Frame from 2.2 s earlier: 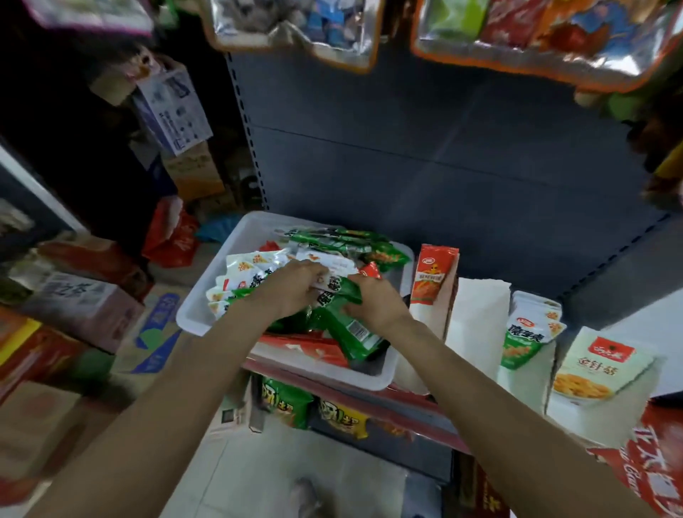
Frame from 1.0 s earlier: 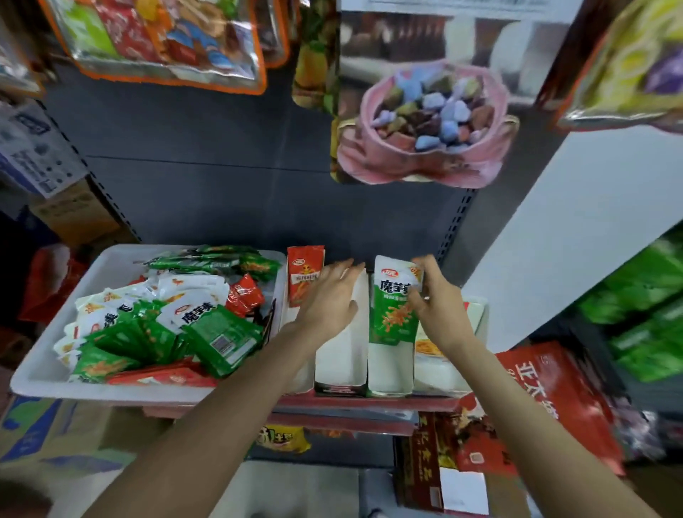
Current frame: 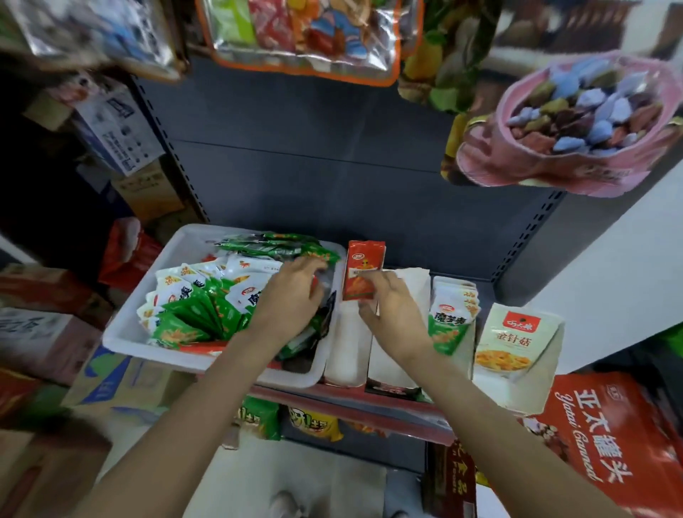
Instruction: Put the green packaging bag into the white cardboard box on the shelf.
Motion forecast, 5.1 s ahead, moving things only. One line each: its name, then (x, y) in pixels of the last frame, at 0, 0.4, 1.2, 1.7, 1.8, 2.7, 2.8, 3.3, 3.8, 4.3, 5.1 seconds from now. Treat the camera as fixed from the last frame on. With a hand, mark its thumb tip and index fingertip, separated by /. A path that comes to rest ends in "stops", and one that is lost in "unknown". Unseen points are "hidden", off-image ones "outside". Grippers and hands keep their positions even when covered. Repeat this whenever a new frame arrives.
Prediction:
green and white snack packet: (250, 298) (258, 302) (311, 280) (452, 294) (460, 298) (445, 330) (445, 330) (445, 330) (445, 330) hidden hidden
green and white snack packet: hidden hidden hidden (260, 299) (260, 299) (260, 299) (260, 299) (252, 304) (300, 288) (442, 304) (439, 331)
left hand: (317, 279)/(326, 261) (230, 299)/(249, 279) (285, 280)/(275, 247) (438, 297)/(433, 284) (442, 290)/(439, 279) (395, 291)/(400, 285) (352, 282)/(357, 281) (240, 299)/(239, 277) (271, 281)/(267, 251) (423, 292)/(425, 243) (438, 302)/(439, 296)
right hand: (361, 298)/(359, 271) (250, 322)/(264, 292) (314, 270)/(308, 263) (470, 291)/(474, 247) (480, 293)/(481, 259) (430, 304)/(420, 290) (398, 297)/(390, 279) (253, 323)/(259, 289) (299, 286)/(290, 269) (444, 297)/(457, 245) (477, 338)/(471, 322)

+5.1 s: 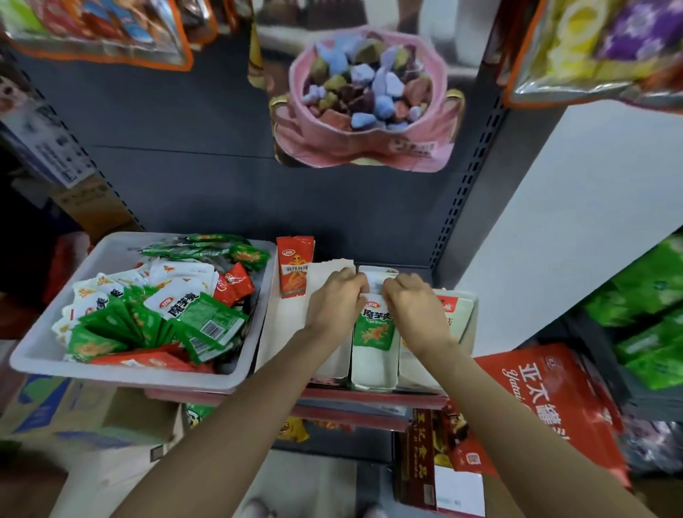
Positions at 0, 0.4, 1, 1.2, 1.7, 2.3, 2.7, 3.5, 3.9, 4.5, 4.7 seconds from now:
green and white snack packet: (375, 320) (393, 317) (393, 317) (393, 317) (393, 317) hidden hidden hidden hidden hidden hidden
green and white snack packet: (182, 303) (182, 303) (182, 308) (184, 299) (255, 287) (375, 290) (377, 310) (384, 320) (384, 320) (384, 320) hidden
green and white snack packet: hidden hidden hidden hidden hidden (187, 315) (187, 315) (187, 315) (180, 308) (221, 287) (276, 288)
left hand: (362, 291)/(363, 285) (279, 283)/(280, 276) (164, 303)/(168, 283) (150, 285)/(162, 268) (229, 281)/(219, 241) (361, 284)/(361, 245) (364, 283)/(363, 269) (258, 285)/(260, 274) (164, 313)/(166, 275) (211, 285)/(209, 256) (263, 287)/(254, 273)
right hand: (403, 323)/(394, 308) (320, 292)/(317, 269) (190, 324)/(194, 313) (204, 309)/(198, 300) (248, 293)/(244, 277) (385, 276)/(397, 253) (392, 289)/(399, 277) (289, 296)/(287, 276) (165, 328)/(195, 299) (229, 287)/(220, 261) (294, 289)/(288, 255)

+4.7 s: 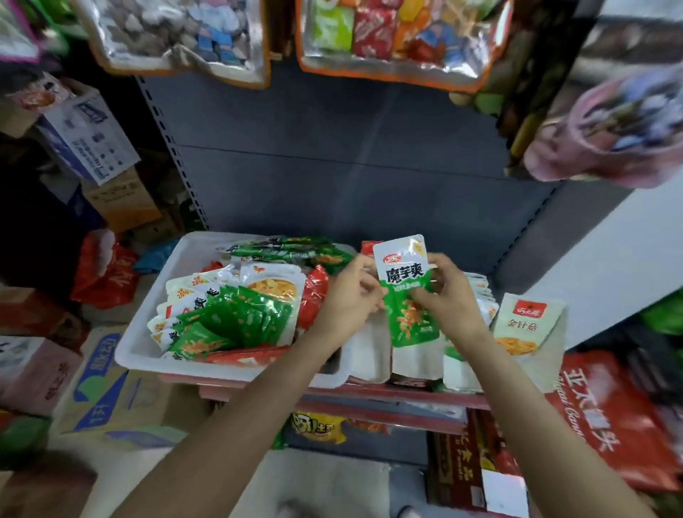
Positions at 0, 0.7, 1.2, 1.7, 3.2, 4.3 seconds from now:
green and white snack packet: (407, 290) (487, 326) (478, 329) (478, 329) hidden hidden
green and white snack packet: hidden (342, 256) (342, 256) (316, 248) (499, 324) (493, 341)
left hand: (382, 289)/(381, 276) (467, 298)/(472, 285) (421, 278)/(424, 266) (295, 275)/(291, 227) (496, 290)/(493, 282) (318, 264)/(311, 248)
right hand: (413, 292)/(410, 259) (501, 300)/(499, 297) (449, 289)/(443, 272) (338, 257)/(347, 242) (500, 307)/(502, 303) (370, 276)/(368, 256)

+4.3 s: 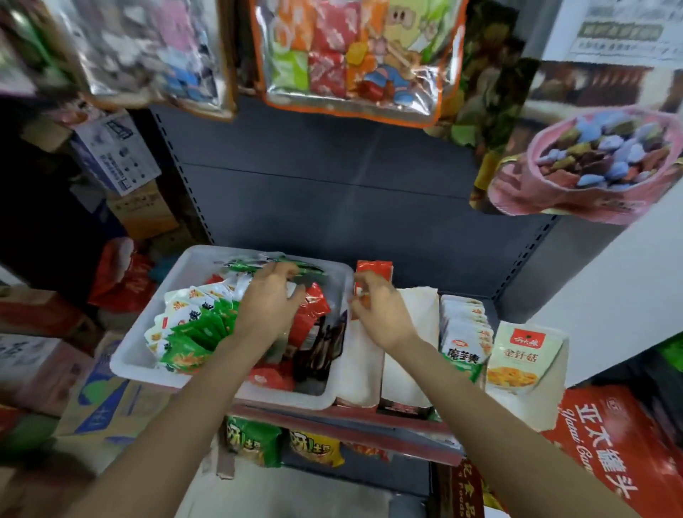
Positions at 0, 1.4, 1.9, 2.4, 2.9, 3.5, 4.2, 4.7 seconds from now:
green and white snack packet: (286, 267) (468, 323) (467, 357) (453, 376) (453, 376) (453, 376) (453, 376) hidden
green and white snack packet: hidden (285, 268) (285, 268) (285, 268) (275, 266) (313, 257) (462, 333) (462, 378)
left hand: (301, 282)/(296, 266) (444, 308)/(443, 302) (455, 322)/(452, 310) (391, 302)/(391, 291) (265, 288)/(254, 252) (289, 258)/(269, 245) (453, 319)/(446, 311) (452, 339)/(455, 329)
right hand: (353, 296)/(354, 275) (477, 318)/(487, 315) (487, 336)/(485, 323) (420, 312)/(416, 296) (294, 283)/(305, 251) (333, 268)/(326, 266) (476, 333)/(487, 333) (482, 340)/(474, 333)

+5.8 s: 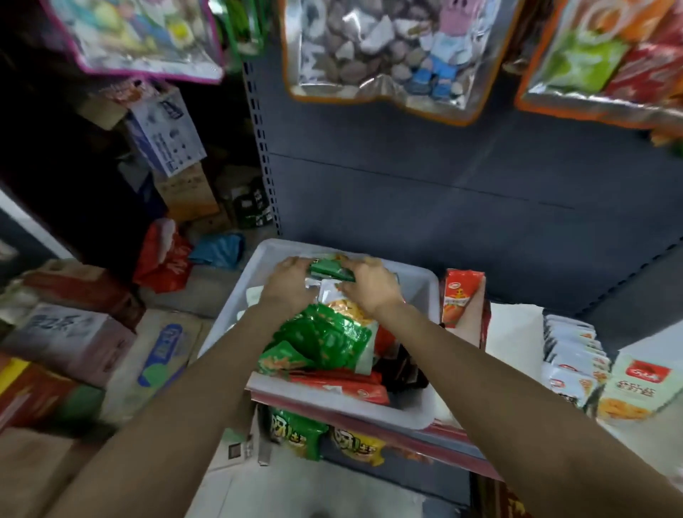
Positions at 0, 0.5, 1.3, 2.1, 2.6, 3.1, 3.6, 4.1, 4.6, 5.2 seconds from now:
green and white snack packet: (329, 269) (363, 267) (584, 364) (568, 414) stops
green and white snack packet: (370, 276) (370, 276) (370, 276) (370, 276) (362, 274) (368, 265) (546, 329) outside (605, 357) (592, 351)
left hand: (317, 288)/(311, 264) (346, 272)/(300, 231) (575, 354)/(577, 353) (539, 354)/(539, 342) (346, 311)/(313, 267) (343, 283)/(310, 245) (516, 315)/(513, 275) (567, 376)/(567, 347) (567, 386)/(571, 371) (560, 382)/(568, 360)
right hand: (340, 281)/(343, 255) (398, 275)/(391, 276) (600, 373)/(612, 368) (562, 357)/(552, 343) (378, 286)/(389, 255) (390, 280)/(388, 285) (552, 327)/(552, 320) (676, 322)/outside (607, 353)/(616, 343) (599, 343)/(582, 330)

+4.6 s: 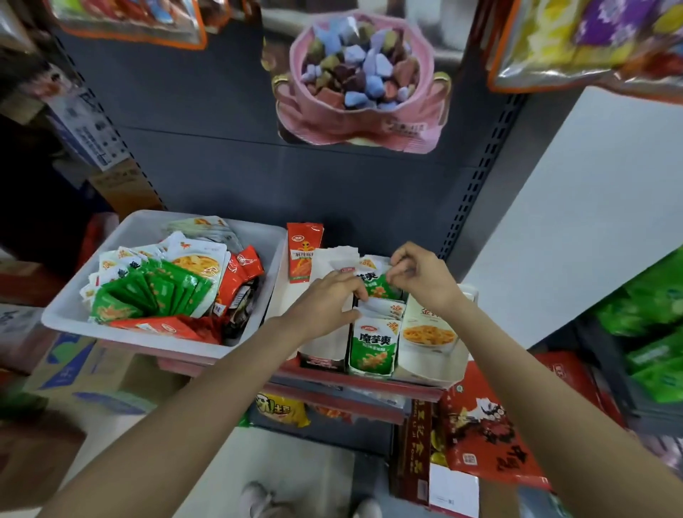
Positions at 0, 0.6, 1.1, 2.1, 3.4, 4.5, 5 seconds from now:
green and white snack packet: (376, 280) (372, 277) (363, 268) hidden hidden hidden hidden
green and white snack packet: hidden (183, 282) (182, 282) (168, 225) (398, 239) (371, 266) hidden
green and white snack packet: hidden hidden hidden hidden (182, 273) hidden (169, 277)
left hand: (359, 311)/(365, 298) (352, 308)/(364, 290) (179, 260)/(184, 245) (167, 241)/(157, 203) (334, 288)/(368, 285) (197, 249)/(198, 228) (158, 281)/(152, 246)
right hand: (390, 279)/(392, 268) (389, 273)/(379, 263) (230, 270)/(225, 259) (206, 242)/(200, 237) (415, 230)/(414, 225) (283, 256)/(272, 248) (194, 268)/(187, 267)

